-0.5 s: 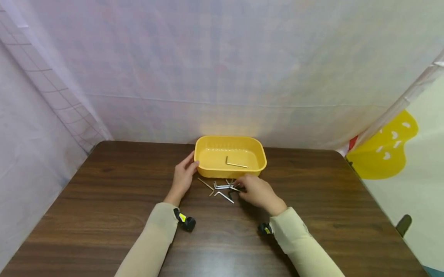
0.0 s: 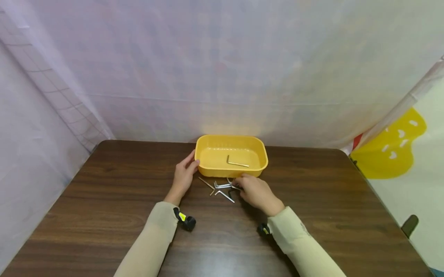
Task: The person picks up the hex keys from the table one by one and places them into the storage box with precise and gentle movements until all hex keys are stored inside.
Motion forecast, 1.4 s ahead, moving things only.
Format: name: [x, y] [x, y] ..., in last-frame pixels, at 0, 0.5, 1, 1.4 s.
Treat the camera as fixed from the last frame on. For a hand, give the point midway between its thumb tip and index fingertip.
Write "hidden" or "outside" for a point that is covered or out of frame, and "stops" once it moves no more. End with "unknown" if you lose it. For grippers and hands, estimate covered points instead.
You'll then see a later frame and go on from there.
gold hex key: [237, 188] [236, 187] [238, 180] [238, 171]
right hand: [245, 187] [245, 187] [245, 180] [243, 171]

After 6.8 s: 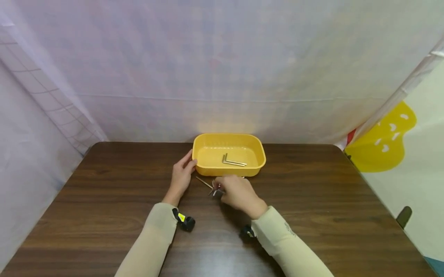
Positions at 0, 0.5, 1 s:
silver hex key: [216, 191] [219, 171] [232, 151]
right hand: [227, 191] [230, 173] [238, 152]

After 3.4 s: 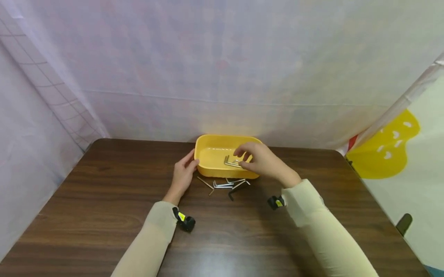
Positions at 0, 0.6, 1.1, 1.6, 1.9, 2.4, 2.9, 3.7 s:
black hex key: [236, 190] [236, 190] [236, 190] [235, 193] [233, 192] [233, 192] [238, 184] [239, 158]
right hand: [242, 160] [242, 184] [242, 190] [243, 192] [244, 194] [244, 194] [245, 182] [245, 158]

